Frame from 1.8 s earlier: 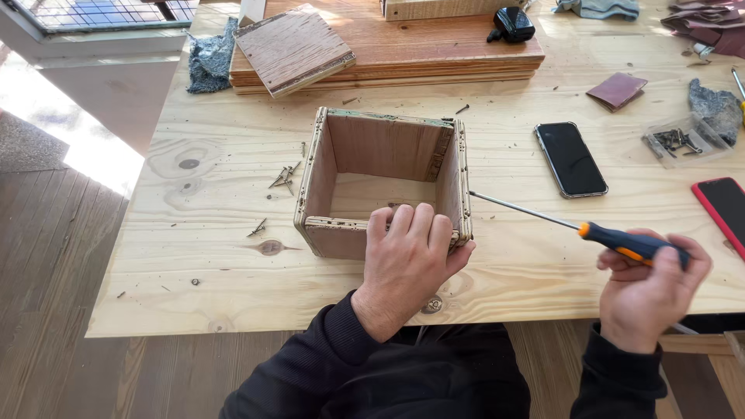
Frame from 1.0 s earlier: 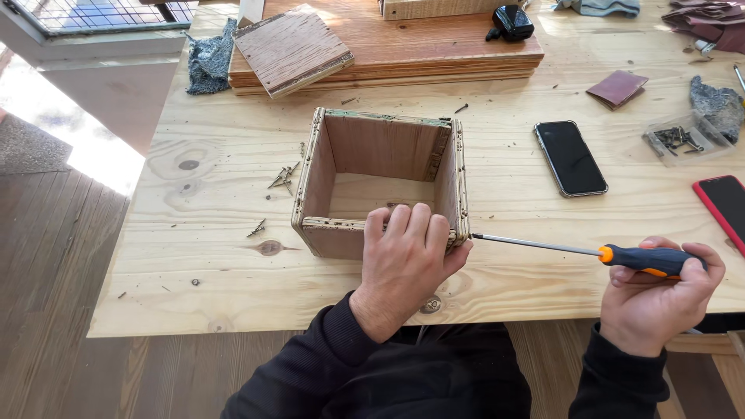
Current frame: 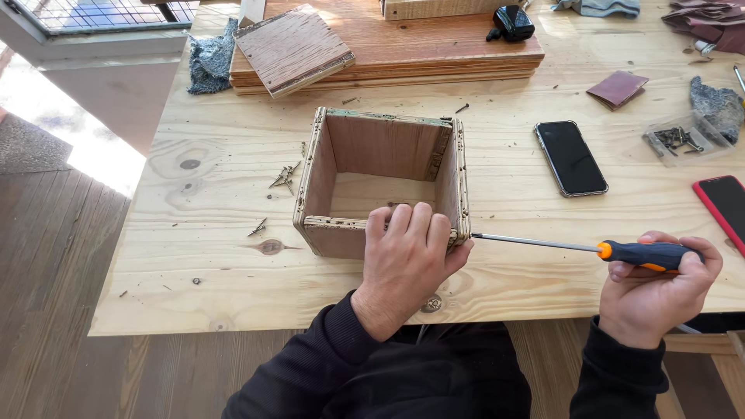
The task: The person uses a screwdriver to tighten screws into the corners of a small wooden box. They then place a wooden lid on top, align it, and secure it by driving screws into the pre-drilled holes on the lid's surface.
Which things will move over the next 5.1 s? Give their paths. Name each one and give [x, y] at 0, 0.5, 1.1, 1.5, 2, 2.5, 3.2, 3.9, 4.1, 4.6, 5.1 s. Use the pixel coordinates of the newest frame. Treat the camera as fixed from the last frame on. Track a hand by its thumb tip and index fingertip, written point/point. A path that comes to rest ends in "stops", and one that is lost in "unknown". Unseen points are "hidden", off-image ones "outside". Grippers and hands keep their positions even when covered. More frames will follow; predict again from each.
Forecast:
blue and orange screwdriver: [602, 249] [606, 250] [607, 245] [597, 242] [618, 243] [612, 242] [613, 239] [615, 243] [613, 235] [616, 241] [609, 247]
left hand: [473, 235]/[433, 239] [471, 235]/[433, 239] [471, 234]/[433, 238] [472, 235]/[433, 240] [472, 236]/[435, 239] [470, 234]/[435, 240] [460, 231]/[435, 239] [460, 231]/[435, 238] [459, 230]/[435, 238] [458, 233]/[437, 239] [468, 221]/[435, 240]
right hand: [685, 261]/[686, 242] [700, 258]/[698, 242] [685, 250]/[683, 238] [675, 245]/[668, 234] [734, 248]/[723, 226] [723, 247]/[707, 219] [718, 244]/[694, 220] [732, 235]/[700, 232] [703, 250]/[702, 216] [674, 276]/[705, 222] [641, 268]/[649, 228]

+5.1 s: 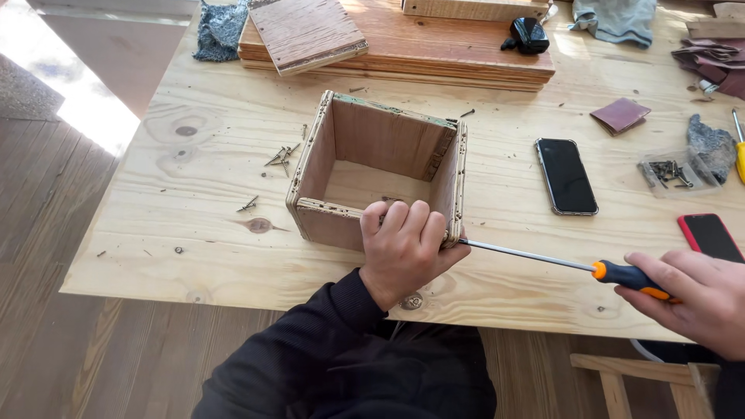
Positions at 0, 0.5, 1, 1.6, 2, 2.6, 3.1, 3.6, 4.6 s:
blue and orange screwdriver: [595, 269] [586, 275] [601, 261] [585, 278] [577, 280] [576, 276] [581, 267] [581, 290] [571, 300]
left hand: [464, 225]/[429, 240] [469, 230]/[429, 241] [478, 239]/[429, 242] [474, 234]/[428, 242] [477, 239]/[427, 240] [469, 227]/[430, 241] [461, 227]/[427, 241] [465, 230]/[427, 242] [260, 212]/[246, 192]
right hand: [623, 292]/[636, 254] [622, 283]/[609, 301] [624, 280]/[646, 247] [611, 295]/[610, 303] [593, 309]/[618, 293] [601, 293]/[599, 291] [595, 279]/[617, 263] [606, 299]/[596, 315] [584, 326]/[581, 308]

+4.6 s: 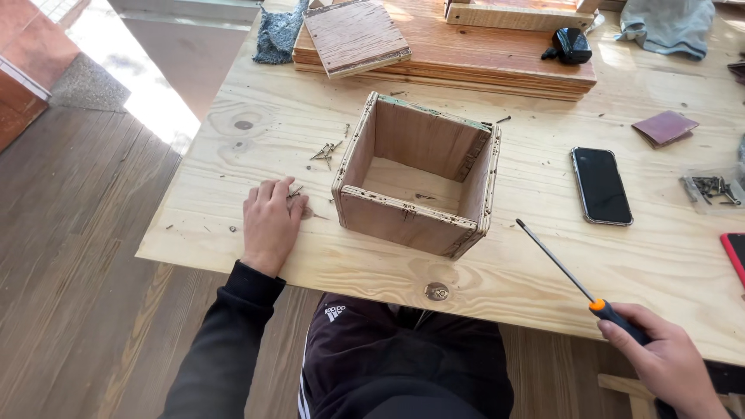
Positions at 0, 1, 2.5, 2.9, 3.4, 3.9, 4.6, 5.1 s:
blue and orange screwdriver: [595, 304] [519, 358] [540, 367] [579, 336] [574, 320] [574, 319] [587, 309] [611, 296]
small metal screw: [293, 196] [428, 289] [465, 275] [477, 264] [465, 263] [465, 262] [464, 266] [483, 235]
left hand: [303, 197]/[292, 180] [416, 280]/[410, 275] [481, 319]/[473, 284] [416, 251]/[394, 226] [452, 235]/[424, 182] [417, 219]/[398, 195] [426, 193]/[396, 176] [459, 105]/[414, 112]
right hand: [606, 330]/[605, 312] [529, 383]/[524, 359] [554, 388]/[541, 374] [597, 359]/[591, 342] [590, 339]/[583, 322] [589, 338]/[581, 318] [608, 328]/[597, 307] [633, 316]/[618, 301]

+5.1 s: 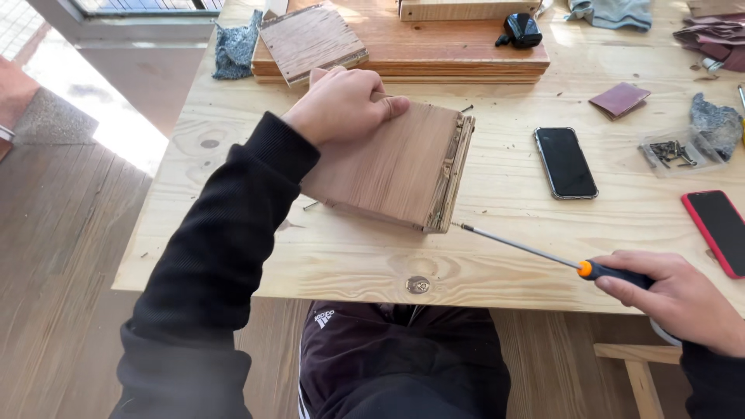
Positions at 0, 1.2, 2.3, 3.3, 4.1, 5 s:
blue and orange screwdriver: [581, 268] [597, 226] [587, 223] [601, 215] [598, 219] [596, 219]
small plywood box: [385, 163] [383, 145] stops
small metal screw: [456, 223] [464, 187] stops
left hand: [411, 101]/[369, 112] [462, 183]/[426, 209] [373, 188]/[331, 186] [325, 138]/[310, 112] stops
right hand: [603, 284]/[588, 272] [618, 249]/[613, 220] [630, 254]/[644, 212] [684, 238]/[696, 208] [718, 247]/[699, 221] [676, 243]/[687, 218]

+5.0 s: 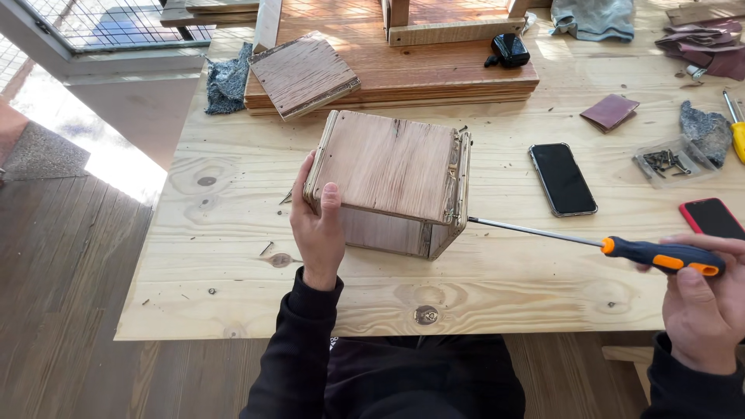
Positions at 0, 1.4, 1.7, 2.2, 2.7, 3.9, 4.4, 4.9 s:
blue and orange screwdriver: [604, 244] [601, 250] [599, 246] [589, 245] [592, 247] [589, 247] [597, 235] [577, 188]
left hand: [328, 184]/[310, 158] [329, 184]/[311, 158] [406, 225]/[368, 183] [418, 207]/[416, 196] [418, 208]/[416, 195] [416, 207]/[415, 193] [418, 210]/[415, 194] [420, 213]/[414, 197]
right hand: [689, 269]/[697, 242] [702, 271]/[694, 252] [685, 263]/[699, 245] [666, 274]/[691, 246] [701, 277]/[682, 250] [681, 270]/[665, 253] [682, 246]/[664, 244] [648, 205]/[641, 208]

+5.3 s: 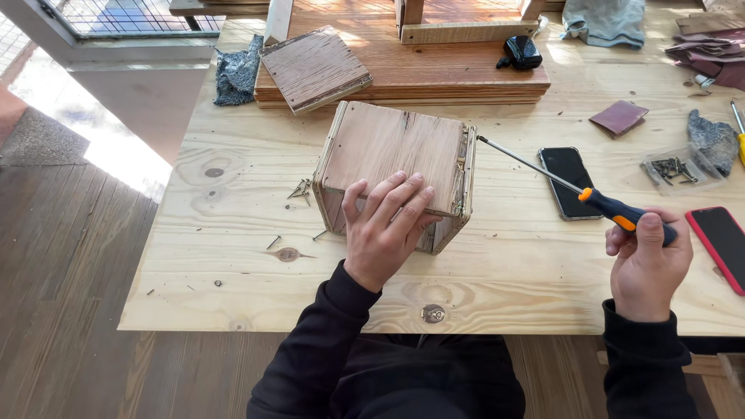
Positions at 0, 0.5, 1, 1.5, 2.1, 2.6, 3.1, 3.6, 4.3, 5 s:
blue and orange screwdriver: [583, 193] [576, 199] [565, 242] [589, 294] [511, 293] [519, 296] [528, 301] [566, 298] [583, 246] [594, 227]
small metal screw: [319, 235] [319, 235] [320, 235] [340, 241] [392, 257] [399, 257] [403, 256] [469, 246] [480, 183] [476, 177]
left hand: [437, 210]/[433, 192] [435, 215]/[428, 195] [323, 244]/[315, 229] [331, 246]/[338, 237] [383, 253]/[388, 254] [398, 257]/[399, 257] [411, 258]/[414, 259] [500, 271]/[502, 243] [417, 267]/[421, 255] [360, 218]/[307, 175]
right hand: [656, 211]/[648, 214] [643, 225]/[638, 224] [629, 263]/[624, 263] [658, 313]/[643, 304] [578, 304]/[568, 299] [590, 305]/[572, 302] [588, 321]/[575, 305] [625, 310]/[596, 303] [644, 263]/[622, 264] [669, 238]/[647, 244]

